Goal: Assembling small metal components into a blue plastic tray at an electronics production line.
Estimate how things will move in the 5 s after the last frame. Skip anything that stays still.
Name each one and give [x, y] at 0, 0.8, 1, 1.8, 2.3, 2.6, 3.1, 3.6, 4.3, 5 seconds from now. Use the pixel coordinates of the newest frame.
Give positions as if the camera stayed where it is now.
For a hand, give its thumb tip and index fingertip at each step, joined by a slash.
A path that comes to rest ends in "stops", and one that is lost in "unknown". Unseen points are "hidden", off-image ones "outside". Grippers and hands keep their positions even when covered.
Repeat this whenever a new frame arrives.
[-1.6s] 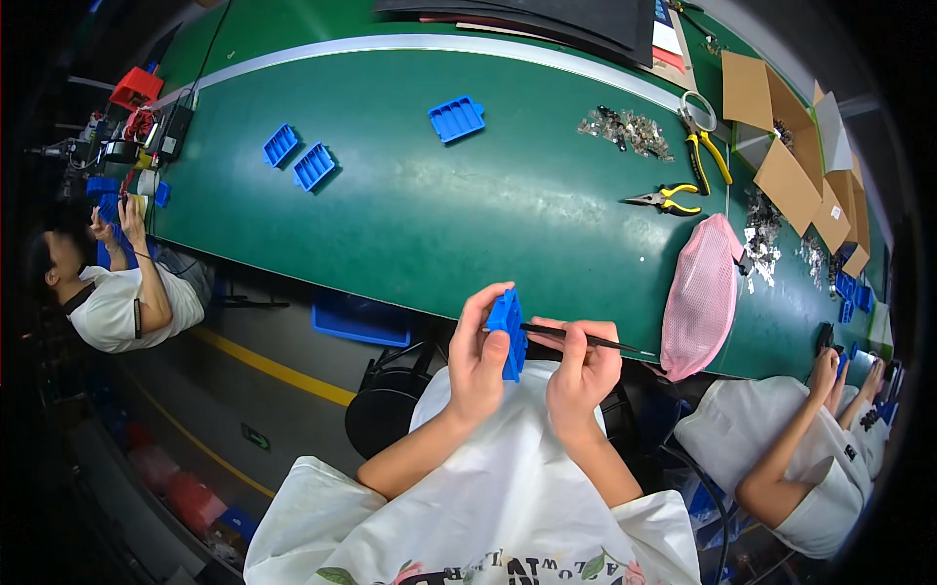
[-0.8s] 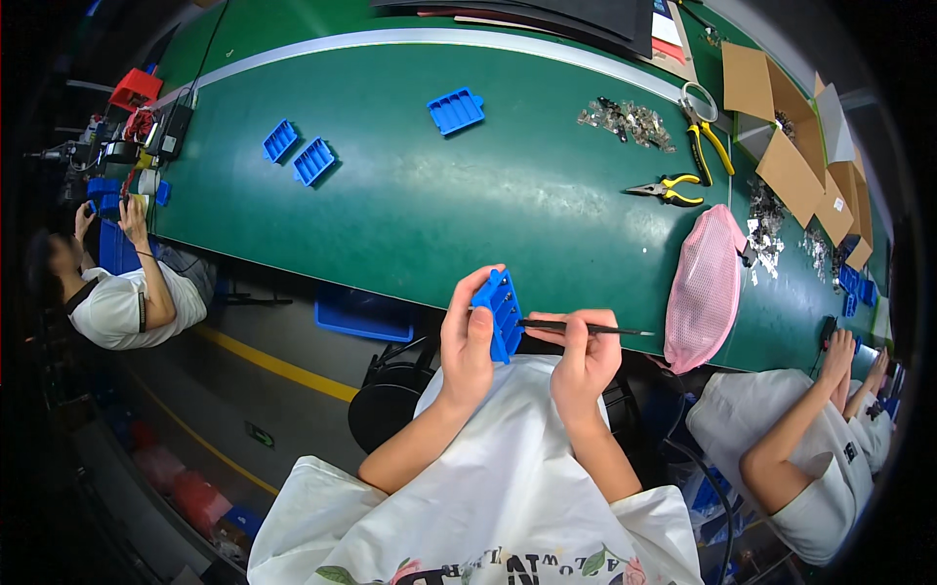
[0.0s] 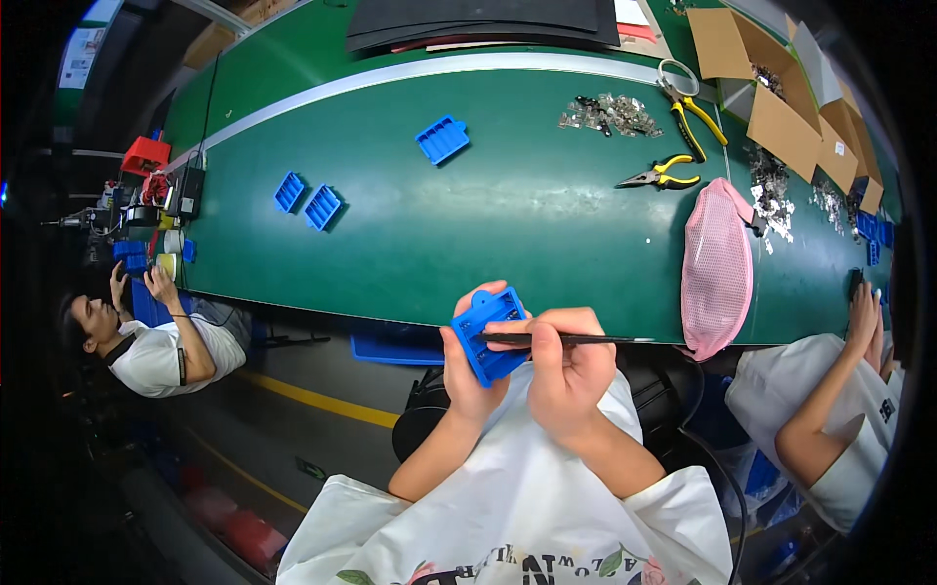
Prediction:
blue plastic battery tray: [492, 335] [492, 328] [489, 326] [485, 335] [481, 338] [481, 340] [479, 344] [508, 315] [551, 361] [558, 361]
metal tweezers: [568, 339] [570, 326] [565, 349] [544, 390] [576, 372] [574, 372] [562, 392] [617, 260] [579, 245] [579, 245]
left hand: [434, 324]/[496, 287] [433, 321]/[486, 279] [425, 322]/[483, 278] [423, 343]/[471, 285] [407, 344]/[467, 283] [407, 350]/[469, 286] [409, 357]/[461, 295] [479, 308]/[489, 280] [525, 363]/[528, 340] [546, 367]/[548, 356]
right hand: [537, 327]/[537, 328] [535, 318]/[532, 320] [536, 341]/[534, 344] [507, 369]/[511, 367] [542, 367]/[541, 366] [542, 367]/[540, 368] [525, 381]/[528, 378] [612, 260]/[618, 268] [562, 362]/[564, 349] [566, 363]/[568, 354]

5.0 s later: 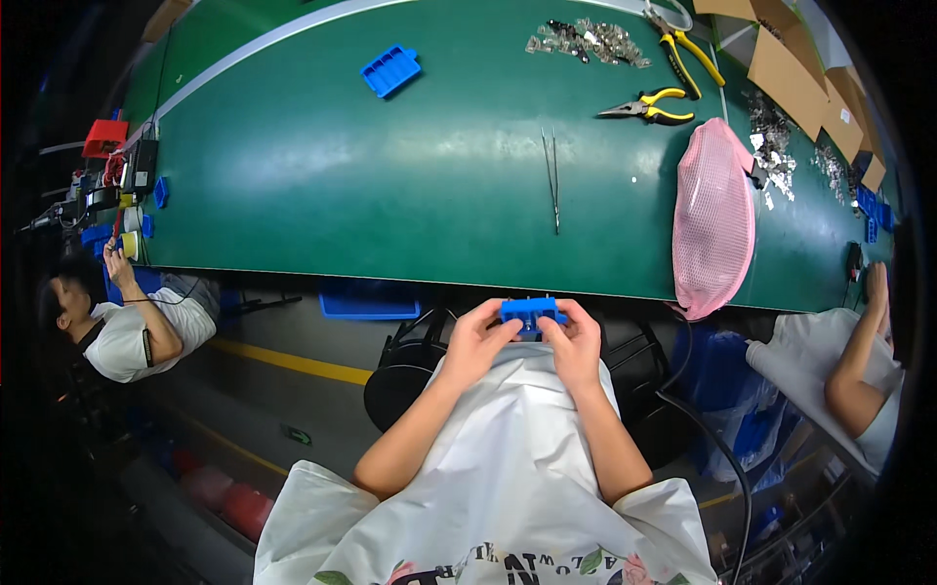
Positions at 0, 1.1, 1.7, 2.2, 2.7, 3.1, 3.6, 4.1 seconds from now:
left hand: [517, 323]/[520, 309] [518, 306]/[521, 311] [514, 319]/[519, 316] [516, 329]/[520, 319] [521, 329]/[522, 322] [522, 312]/[530, 313] [519, 293]/[529, 290] [515, 288]/[524, 294]
right hand: [541, 318]/[543, 308] [524, 327]/[529, 318] [526, 327]/[528, 320] [529, 334]/[526, 323] [531, 334]/[532, 323] [540, 327]/[528, 328] [545, 299]/[524, 298] [537, 291]/[519, 297]

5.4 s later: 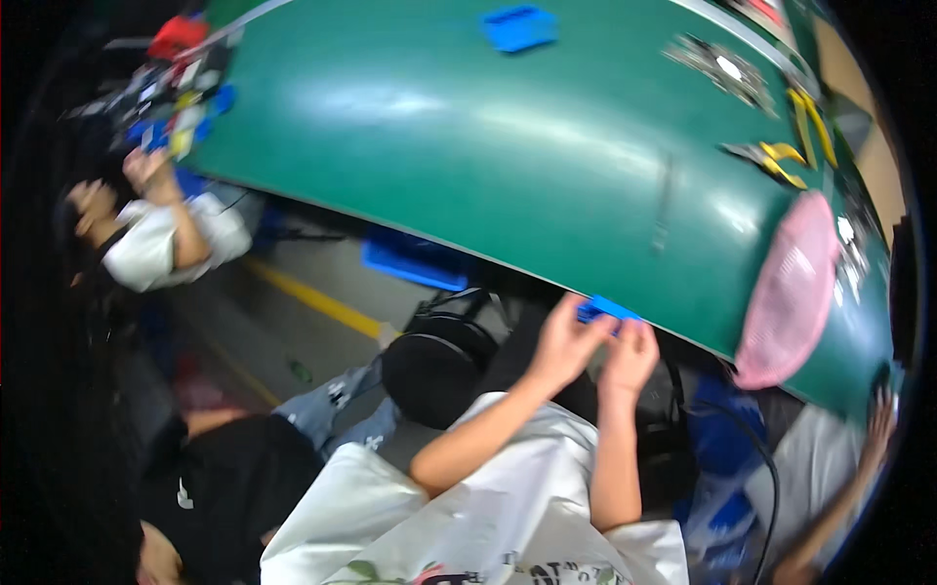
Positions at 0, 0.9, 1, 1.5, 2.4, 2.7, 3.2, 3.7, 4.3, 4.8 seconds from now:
blue plastic battery tray: [608, 314] [606, 323] [606, 324] [609, 331] [265, 67] stops
blue plastic battery tray: hidden hidden hidden hidden [704, 217] [706, 220] [674, 275] [641, 286] [650, 294] [668, 300]
left hand: [608, 317]/[604, 295] [608, 320]/[612, 311] [608, 317]/[613, 311] [612, 312]/[617, 314] [493, 174]/[488, 158] [705, 244]/[698, 187] [665, 264]/[670, 230] [630, 257]/[636, 247] [647, 302]/[647, 251] [642, 328]/[652, 254]
right hand: [630, 319]/[623, 310] [626, 327]/[614, 312] [626, 326]/[617, 313] [631, 321]/[620, 319] [692, 260]/[687, 262] [723, 290]/[721, 287] [701, 271]/[692, 238] [666, 276]/[658, 256] [684, 277]/[667, 264] [721, 305]/[691, 267]

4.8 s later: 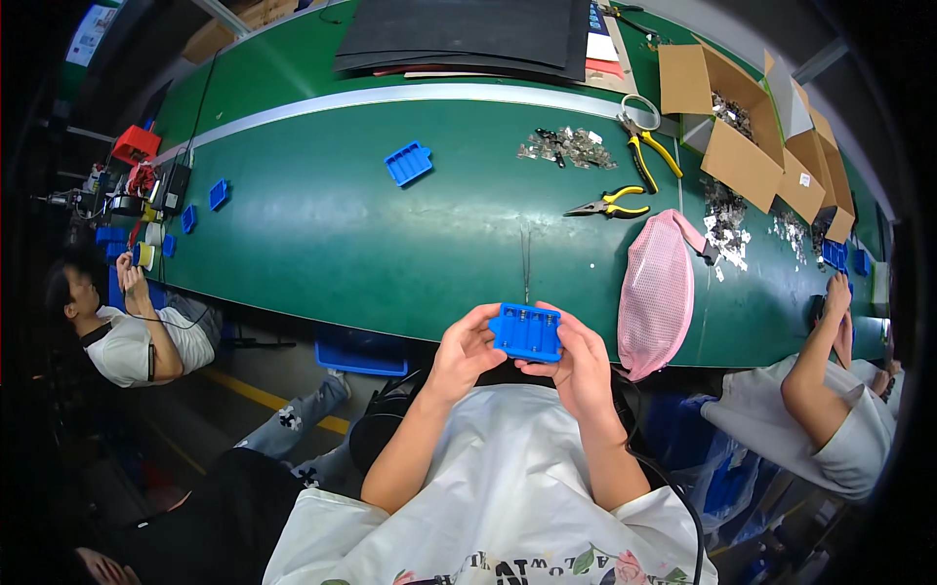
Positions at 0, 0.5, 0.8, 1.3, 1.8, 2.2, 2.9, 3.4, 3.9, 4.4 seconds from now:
blue plastic battery tray: [527, 333] [528, 342] [528, 338] [524, 339] [470, 341] [476, 359] [505, 357] [489, 369] [504, 369] [503, 371]
left hand: [508, 356]/[507, 306] [506, 331]/[513, 309] [514, 322]/[520, 311] [512, 323]/[513, 309] [471, 347]/[461, 333] [474, 365]/[471, 347] [492, 340]/[504, 344] [474, 356]/[486, 356] [493, 355]/[501, 353] [496, 355]/[501, 354]
right hand: [563, 324]/[540, 307] [554, 324]/[538, 315] [549, 321]/[536, 317] [543, 324]/[532, 319] [528, 276]/[547, 273] [503, 357]/[506, 337] [504, 354]/[506, 343] [493, 367]/[488, 360] [511, 362]/[507, 355] [510, 357]/[504, 355]

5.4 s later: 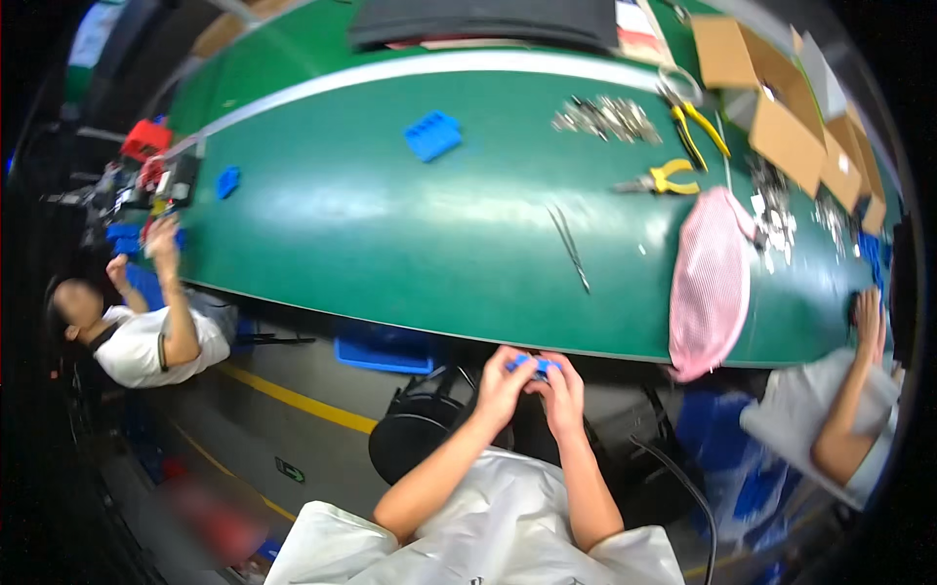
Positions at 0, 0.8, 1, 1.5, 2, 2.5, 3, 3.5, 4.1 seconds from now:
blue plastic battery tray: [533, 367] [555, 371] [555, 372] [554, 375] [555, 377] [556, 388] [553, 408] [561, 419] [557, 422]
left hand: [535, 361]/[532, 357] [551, 368]/[553, 361] [552, 367]/[553, 360] [545, 370]/[555, 363] [548, 366]/[553, 368] [548, 378]/[552, 368] [546, 403]/[549, 373] [547, 398]/[553, 386] [558, 410]/[557, 399]
right hand: [553, 365]/[543, 355] [570, 369]/[561, 360] [570, 368]/[560, 361] [562, 374]/[557, 364] [568, 372]/[560, 369] [567, 373]/[562, 372] [571, 387]/[559, 378] [575, 404]/[566, 394] [565, 409]/[564, 399]

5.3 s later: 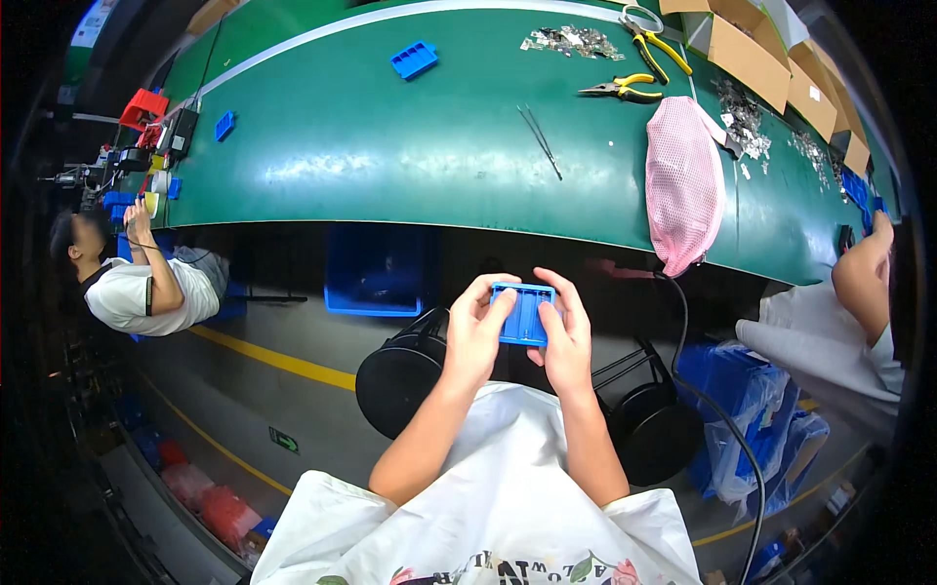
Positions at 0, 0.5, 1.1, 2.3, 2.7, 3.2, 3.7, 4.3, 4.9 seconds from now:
blue plastic battery tray: [523, 314] [528, 297] [532, 269] [533, 280] [538, 288] [520, 292] [247, 118] stops
blue plastic battery tray: hidden hidden hidden [574, 115] [574, 115] [574, 115] [579, 128] [567, 179] [530, 253]
left hand: [512, 293]/[513, 282] [512, 303]/[514, 287] [522, 269]/[522, 251] [521, 255]/[530, 255] [525, 254]/[532, 260] [510, 257]/[516, 258] [319, 163]/[312, 155] [538, 203]/[537, 160] [518, 259]/[519, 244]
right hand: [540, 306]/[539, 278] [536, 301]/[538, 279] [538, 269]/[546, 253] [546, 257]/[537, 258] [549, 260]/[540, 268] [539, 272]/[540, 270] [598, 132]/[618, 136] [576, 215]/[615, 195] [537, 272]/[534, 258]

